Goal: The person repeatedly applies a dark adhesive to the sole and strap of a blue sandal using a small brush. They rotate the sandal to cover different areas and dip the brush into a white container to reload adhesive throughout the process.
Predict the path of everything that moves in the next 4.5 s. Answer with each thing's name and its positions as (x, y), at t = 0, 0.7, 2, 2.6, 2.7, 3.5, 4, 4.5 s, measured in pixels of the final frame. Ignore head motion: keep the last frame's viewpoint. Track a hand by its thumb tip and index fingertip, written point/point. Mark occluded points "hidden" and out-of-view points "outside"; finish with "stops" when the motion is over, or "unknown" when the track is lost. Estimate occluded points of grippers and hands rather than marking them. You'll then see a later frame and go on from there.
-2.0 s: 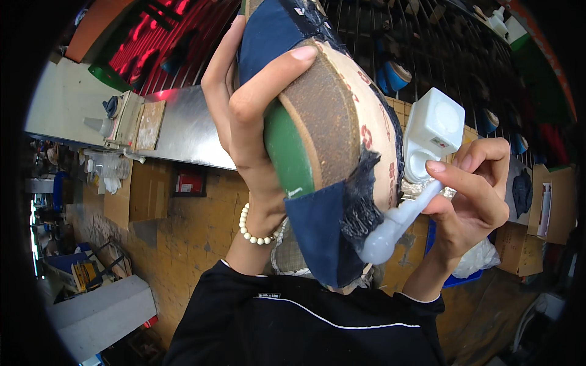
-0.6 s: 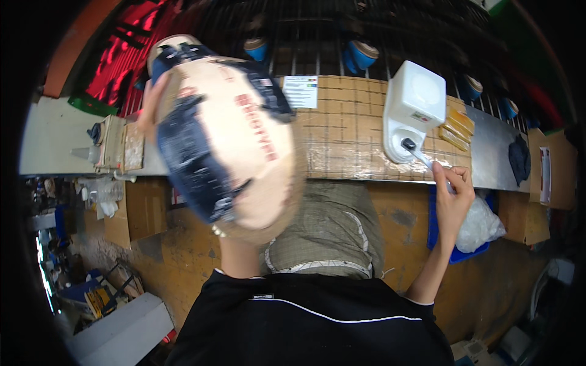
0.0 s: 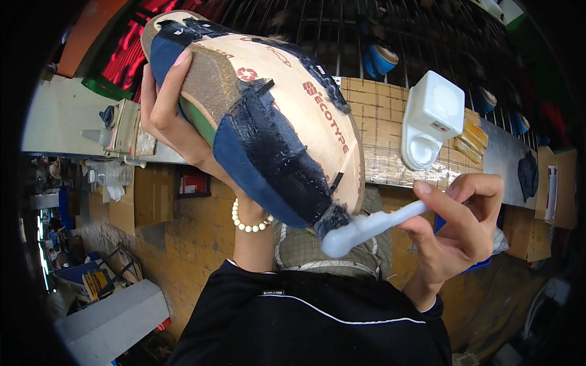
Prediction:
navy sandal on green last: (261, 124) (287, 139) (338, 154) (277, 133) (260, 91) (206, 43) (211, 35) (211, 35)
navy sandal on blue last: (268, 35) (268, 35) (268, 35) (268, 35) (268, 35) (268, 35) (270, 37) (218, 38)
small white brush with dark bristles: (371, 226) (359, 226) (379, 116) (431, 47) (465, 71) (453, 114) (458, 128) (448, 162)
left hand: (273, 75)/(186, 60) (286, 79)/(222, 46) (312, 100)/(275, 68) (306, 153)/(248, 90) (238, 172)/(233, 89) (204, 54)/(218, 53) (279, 44)/(258, 32) (184, 66)/(213, 45)
right hand: (381, 234)/(421, 182) (368, 240)/(401, 191) (400, 159)/(421, 130) (440, 77)/(454, 65) (463, 93)/(474, 82) (447, 127)/(454, 118) (454, 140)/(462, 130) (463, 179)/(468, 173)

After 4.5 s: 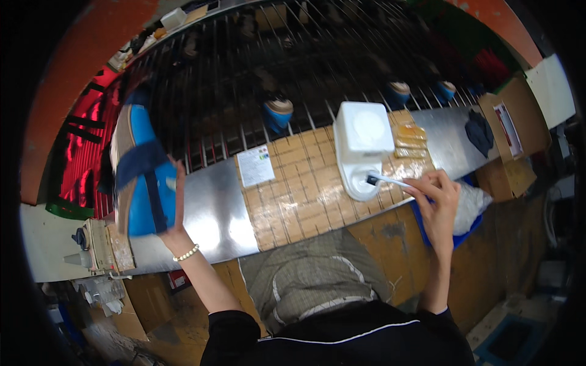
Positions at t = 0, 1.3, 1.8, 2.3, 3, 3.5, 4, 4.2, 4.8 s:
navy sandal on blue last: (142, 169) (222, 252) (258, 244) (286, 236) (303, 240) (317, 244) (314, 247) (316, 248) (326, 254)
small white brush with dark bristles: (389, 180) (387, 178) (316, 256) (315, 221) (348, 224) (369, 266) (372, 249) (371, 261) (386, 272)
left hand: (127, 190)/(144, 159) (167, 275)/(195, 212) (252, 310)/(261, 205) (304, 348)/(300, 249) (315, 354)/(313, 249) (320, 359)/(319, 244) (316, 359)/(312, 238) (317, 356)/(309, 233) (313, 353)/(301, 221)
right hand: (409, 189)/(412, 181) (398, 188)/(394, 186) (339, 263)/(354, 213) (350, 239)/(375, 190) (368, 231)/(382, 178) (373, 264)/(374, 194) (376, 253)/(382, 182) (377, 258)/(381, 189) (386, 262)/(384, 200)

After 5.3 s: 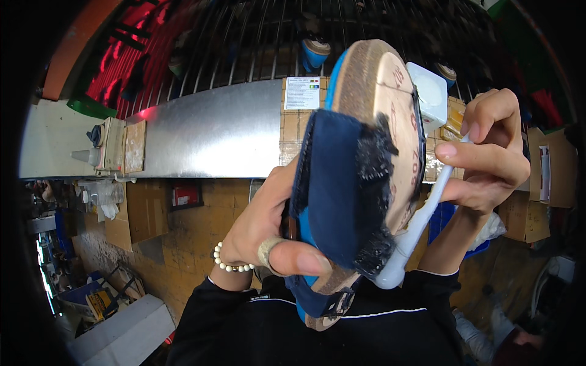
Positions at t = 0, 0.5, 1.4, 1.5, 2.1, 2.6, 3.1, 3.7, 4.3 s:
navy sandal on blue last: (359, 178) (315, 167) (317, 170) (317, 172) (317, 175) (304, 172) (223, 132) (186, 142) (214, 140)
small white brush with dark bristles: (414, 229) (397, 210) (392, 199) (389, 206) (391, 225) (396, 247) (380, 211) (386, 210) (359, 242)
left hand: (312, 291)/(355, 154) (240, 163)/(312, 119) (238, 168)/(345, 118) (259, 159)/(338, 116) (232, 114)/(323, 90) (205, 139)/(299, 93) (152, 185)/(145, 123) (151, 227)/(114, 182) (138, 173)/(151, 121)
right hand: (424, 215)/(442, 148) (410, 203)/(425, 141) (403, 192)/(425, 129) (403, 196)/(423, 135) (404, 221)/(414, 158) (400, 233)/(413, 172) (392, 220)/(414, 168) (383, 223)/(415, 171) (371, 222)/(390, 179)

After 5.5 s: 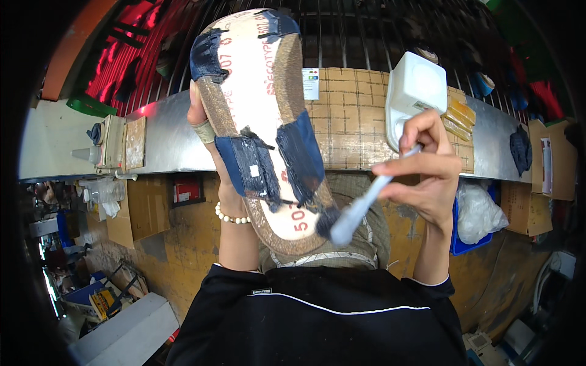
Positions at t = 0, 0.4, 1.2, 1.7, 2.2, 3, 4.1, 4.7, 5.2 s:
navy sandal on blue last: (261, 133) (239, 110) (189, 122) (295, 98) (319, 113) (364, 119) (338, 128) (295, 121) (302, 129)
small white brush with dark bristles: (362, 204) (407, 193) (422, 152) (387, 120) (435, 54) (465, 157) (432, 196) (391, 126) (407, 155)
left hand: (185, 104)/(222, 73) (160, 104)/(194, 73) (155, 136)/(146, 63) (237, 141)/(200, 22) (313, 204)/(236, 61) (312, 224)/(214, 45) (283, 198)/(190, 35) (182, 131)/(160, 40) (234, 125)/(171, 21)
right hand: (371, 205)/(380, 164) (405, 192)/(420, 163) (440, 162)/(442, 166) (415, 154)/(460, 97) (476, 100)/(513, 64) (475, 150)/(502, 78) (447, 186)/(467, 106) (429, 156)/(451, 104) (422, 164)/(446, 101)

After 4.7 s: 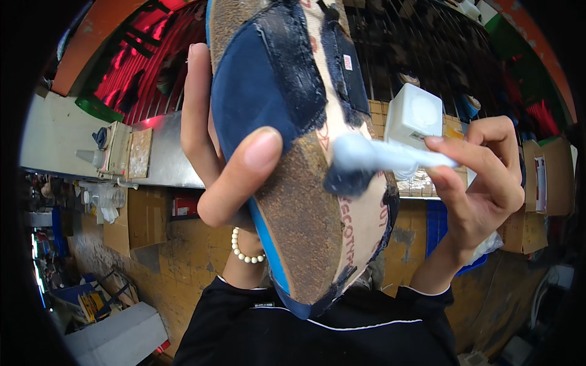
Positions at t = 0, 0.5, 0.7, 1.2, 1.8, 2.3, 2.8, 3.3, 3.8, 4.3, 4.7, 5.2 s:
navy sandal on blue last: (302, 151) (310, 161) (305, 161) (295, 168) (264, 168) (269, 168) (257, 193) (312, 173) (255, 154) (224, 145) (254, 159) (278, 167)
small white brush with dark bristles: (385, 157) (397, 182) (399, 202) (382, 242) (365, 222) (356, 177) (377, 219) (379, 255) (369, 215) (373, 212) (352, 255) (356, 228)
left hand: (207, 153)/(183, 62) (259, 155)/(198, 48) (243, 128)/(190, 50) (293, 130)/(236, 97) (307, 134)/(226, 86) (297, 119)/(227, 85) (366, 147)/(269, 79) (266, 100)/(254, 66) (266, 111)/(191, 88) (247, 123)/(158, 109) (264, 125)/(202, 94) (292, 121)/(244, 79)
right hand: (416, 182)/(437, 136) (410, 190)/(433, 133) (406, 206)/(426, 144) (393, 235)/(414, 174) (370, 224)/(395, 178) (382, 198)/(411, 152) (380, 221)/(401, 162) (382, 238)/(399, 186) (379, 228)/(406, 186) (370, 226)/(404, 187) (359, 235)/(384, 196) (368, 225)/(394, 184)

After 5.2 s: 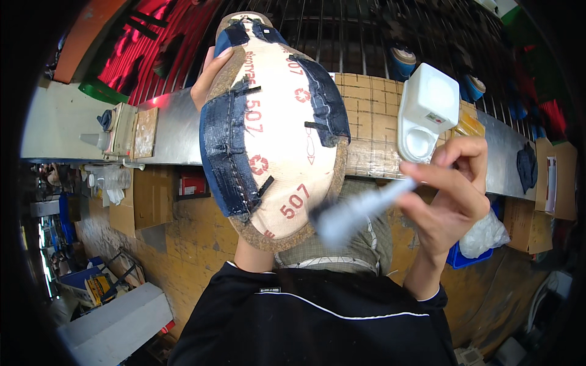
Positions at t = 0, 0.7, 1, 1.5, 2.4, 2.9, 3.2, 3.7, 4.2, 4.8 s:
navy sandal on blue last: (275, 133) (288, 136) (291, 123) (276, 122) (241, 108) (201, 57) (200, 51) stops
navy sandal on blue last: hidden hidden hidden hidden (257, 43) (257, 43) (257, 43) (252, 47) (190, 70) (145, 135)
small white brush with dark bristles: (363, 209) (386, 225) (367, 196) (350, 181) (471, 74) (445, 94) (444, 101) (476, 126) (432, 158) (436, 158)
left hand: (295, 88)/(245, 46) (287, 66)/(247, 34) (292, 76)/(251, 42) (286, 97)/(233, 60) (199, 145)/(221, 93) (198, 61)/(216, 59) (191, 59)/(203, 58) (256, 43)/(255, 39) (178, 72)/(212, 27) (114, 126)/(144, 74)
right hand: (376, 206)/(406, 162) (385, 208)/(410, 166) (377, 212)/(405, 170) (381, 187)/(404, 156) (468, 91)/(479, 83) (439, 110)/(448, 99) (441, 113)/(450, 103) (481, 149)/(482, 143) (441, 170)/(449, 166) (443, 169)/(450, 165)

